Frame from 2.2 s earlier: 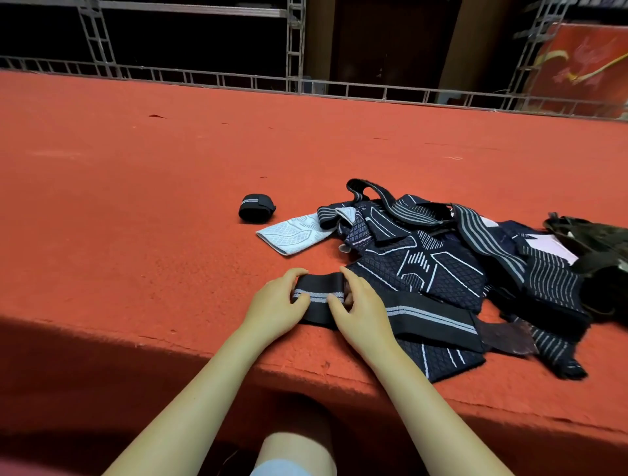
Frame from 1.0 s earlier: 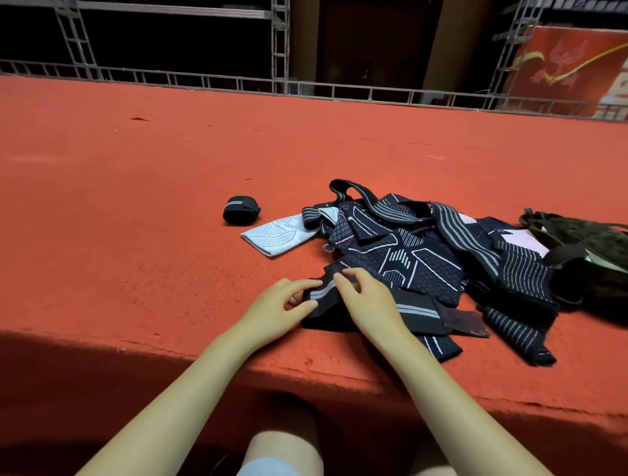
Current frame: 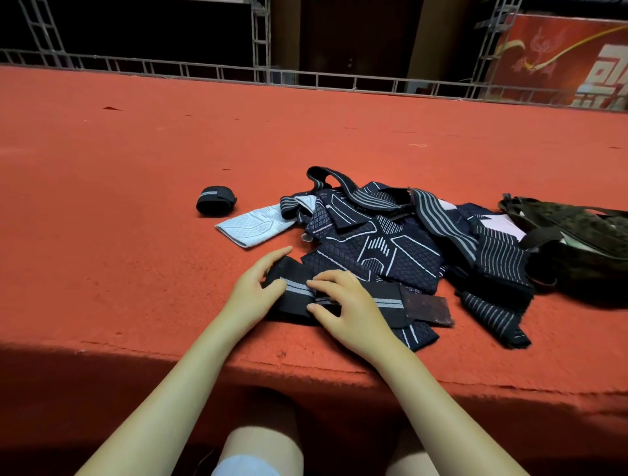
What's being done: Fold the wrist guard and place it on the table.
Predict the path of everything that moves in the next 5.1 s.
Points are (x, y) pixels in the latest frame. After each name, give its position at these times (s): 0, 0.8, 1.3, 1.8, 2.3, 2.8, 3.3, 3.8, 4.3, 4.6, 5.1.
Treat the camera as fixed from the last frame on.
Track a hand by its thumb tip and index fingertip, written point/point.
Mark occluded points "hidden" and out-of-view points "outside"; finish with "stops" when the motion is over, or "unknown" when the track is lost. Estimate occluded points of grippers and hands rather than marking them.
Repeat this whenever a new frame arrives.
black wrist guard with grey stripe: (302, 292) (333, 297) (320, 287) (363, 293) (382, 302) (381, 301) (372, 300) (369, 296) (366, 292) (362, 295) (358, 298)
left hand: (282, 283)/(294, 249) (329, 298)/(325, 261) (309, 285)/(307, 249) (354, 290)/(359, 257) (384, 307)/(378, 276) (371, 293)/(375, 271) (366, 295)/(360, 269) (367, 294)/(361, 268) (362, 290)/(353, 268) (359, 289)/(350, 270) (343, 280)/(345, 268)
right hand: (309, 305)/(306, 283) (349, 295)/(351, 280) (337, 300)/(332, 289) (378, 307)/(387, 290) (401, 301)/(407, 316) (408, 293)/(407, 311) (407, 286)/(390, 288) (408, 295)/(415, 319) (411, 281)/(401, 308) (398, 283)/(383, 287) (377, 290)/(369, 280)

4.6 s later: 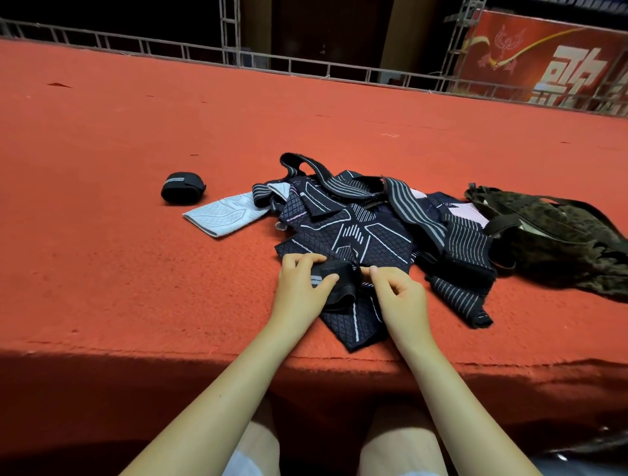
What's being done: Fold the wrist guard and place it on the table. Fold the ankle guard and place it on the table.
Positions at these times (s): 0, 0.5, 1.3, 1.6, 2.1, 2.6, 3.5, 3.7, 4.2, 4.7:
black wrist guard with grey stripe: (338, 282) (334, 285) (299, 257) (246, 205) (219, 181) stops
black pinstriped ankle guard: (466, 260) (466, 260) (466, 260) (466, 260) (466, 260) (466, 260) (457, 269) (460, 270) (446, 248) (341, 237)
left hand: (334, 276)/(325, 258) (318, 268)/(320, 255) (271, 243)/(270, 226) (193, 211)/(191, 194) (168, 179)/(161, 171) (196, 203)/(195, 191) (375, 264)/(377, 249) (419, 261)/(429, 245) (437, 205)/(451, 189) (317, 190)/(329, 171)
right hand: (372, 269)/(357, 273) (352, 276)/(344, 267) (304, 245)/(305, 235) (250, 195)/(252, 200) (226, 175)/(229, 180) (275, 187)/(268, 181) (466, 272)/(469, 268) (473, 265)/(472, 260) (479, 197)/(478, 183) (368, 229)/(369, 240)

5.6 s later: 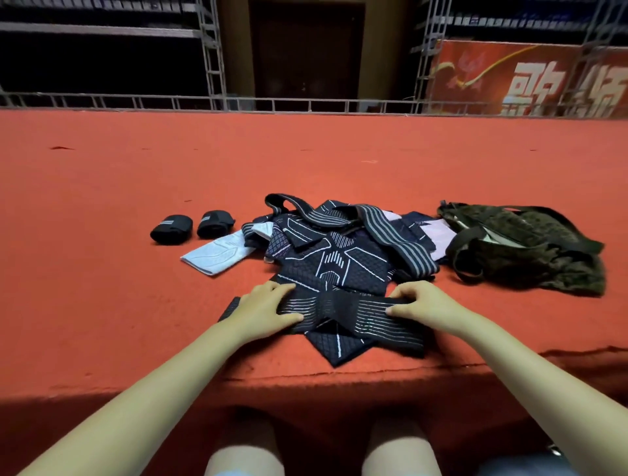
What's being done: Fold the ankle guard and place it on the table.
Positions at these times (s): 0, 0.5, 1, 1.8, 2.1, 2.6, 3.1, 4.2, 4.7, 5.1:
black pinstriped ankle guard: (334, 310) (327, 286) (318, 314) (326, 315) (325, 317) (313, 318) (321, 314) (341, 314) stops
left hand: (300, 314)/(295, 282) (285, 272)/(290, 270) (282, 311)/(275, 292) (284, 309)/(275, 294) (283, 310)/(274, 295) (265, 305)/(247, 293) (215, 304)/(221, 285) (268, 309)/(264, 288) (246, 305)/(252, 284) (257, 297)/(269, 286)
right hand: (385, 313)/(391, 311) (389, 290)/(382, 282) (380, 307)/(383, 293) (441, 299)/(433, 290) (434, 306)/(429, 298) (341, 296)/(340, 282) (289, 305)/(286, 295) (294, 306)/(287, 290) (281, 314)/(276, 310) (284, 295)/(280, 288)

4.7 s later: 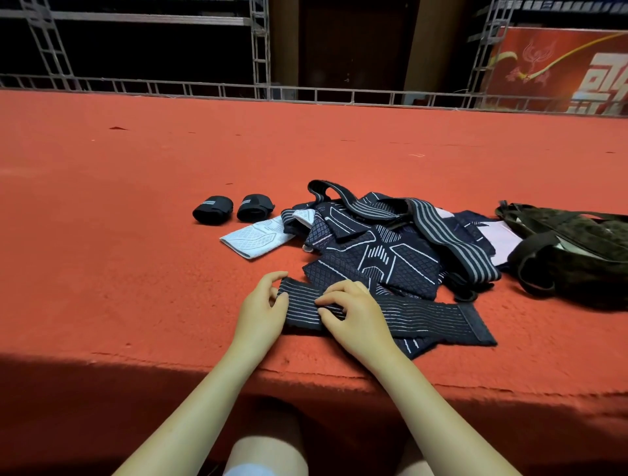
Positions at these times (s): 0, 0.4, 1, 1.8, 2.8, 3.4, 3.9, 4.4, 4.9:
black pinstriped ankle guard: (383, 314) (388, 316) (348, 313) (313, 298) (347, 306) (328, 300) (355, 306) (377, 309) (369, 309)
left hand: (282, 294)/(291, 272) (295, 287)/(309, 276) (337, 305)/(329, 284) (297, 290)/(299, 263) (335, 303)/(330, 277) (317, 290)/(321, 265) (344, 313)/(345, 289) (361, 310)/(367, 293) (365, 309)/(364, 285)
right hand: (319, 308)/(314, 302) (325, 287)/(320, 279) (360, 311)/(354, 294) (316, 305)/(312, 290) (358, 306)/(361, 280) (336, 310)/(332, 292) (359, 303)/(374, 275) (384, 310)/(399, 303) (379, 295)/(378, 297)

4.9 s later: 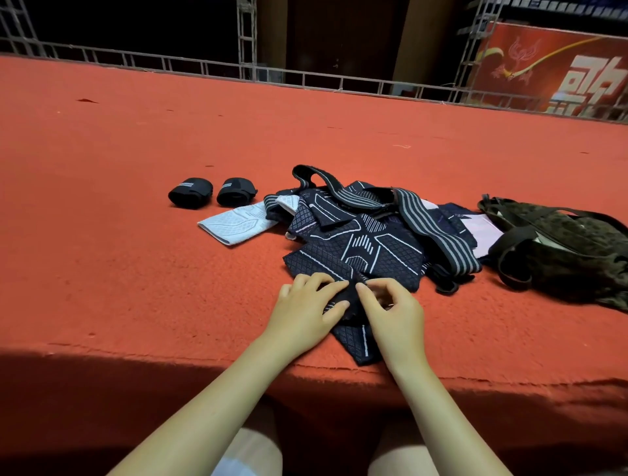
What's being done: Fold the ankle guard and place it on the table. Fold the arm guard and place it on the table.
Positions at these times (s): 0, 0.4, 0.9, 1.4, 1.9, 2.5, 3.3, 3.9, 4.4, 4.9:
black pinstriped ankle guard: (351, 299) (349, 300) (343, 298) (265, 223) (235, 182) stops
black arm guard with wide grey stripes: (436, 230) (436, 230) (436, 230) (436, 230) (436, 230) (436, 230) (417, 202) (426, 206) (448, 220) (458, 214)
left hand: (347, 299)/(347, 274) (335, 292)/(344, 276) (330, 299)/(339, 269) (250, 221)/(249, 197) (212, 220)/(215, 211) (292, 232)/(298, 218) (376, 201)/(377, 191) (396, 213)/(393, 191) (381, 213)/(387, 203) (383, 210)/(389, 199)
right hand: (362, 285)/(361, 287) (354, 299)/(349, 297) (347, 298)/(353, 272) (274, 221)/(276, 201) (237, 179)/(243, 180) (382, 227)/(379, 213) (421, 205)/(433, 192) (423, 208)/(433, 200) (450, 210)/(456, 198) (458, 201)/(456, 189)

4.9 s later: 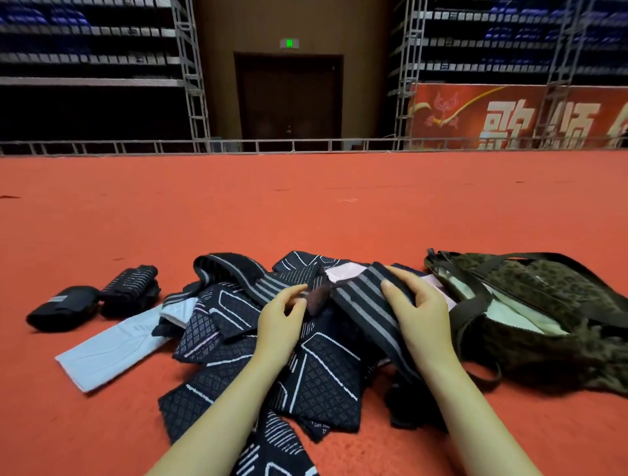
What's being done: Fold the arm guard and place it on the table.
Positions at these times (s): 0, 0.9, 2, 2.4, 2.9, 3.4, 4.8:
black arm guard with wide grey stripes: (378, 309) (310, 459) (222, 475) (229, 462) (253, 461) (217, 461) (181, 469)
left hand: (303, 299)/(309, 283) (252, 381)/(288, 401) (95, 436)/(127, 423) (89, 418)/(126, 404) (149, 435)/(160, 417) (339, 474)/(336, 414) outside/(334, 428)
right hand: (383, 282)/(377, 267) (295, 367)/(268, 345) (335, 407)/(334, 406) (375, 435)/(385, 398) (386, 433)/(409, 409) (429, 442)/(463, 442) (363, 446)/(376, 390)

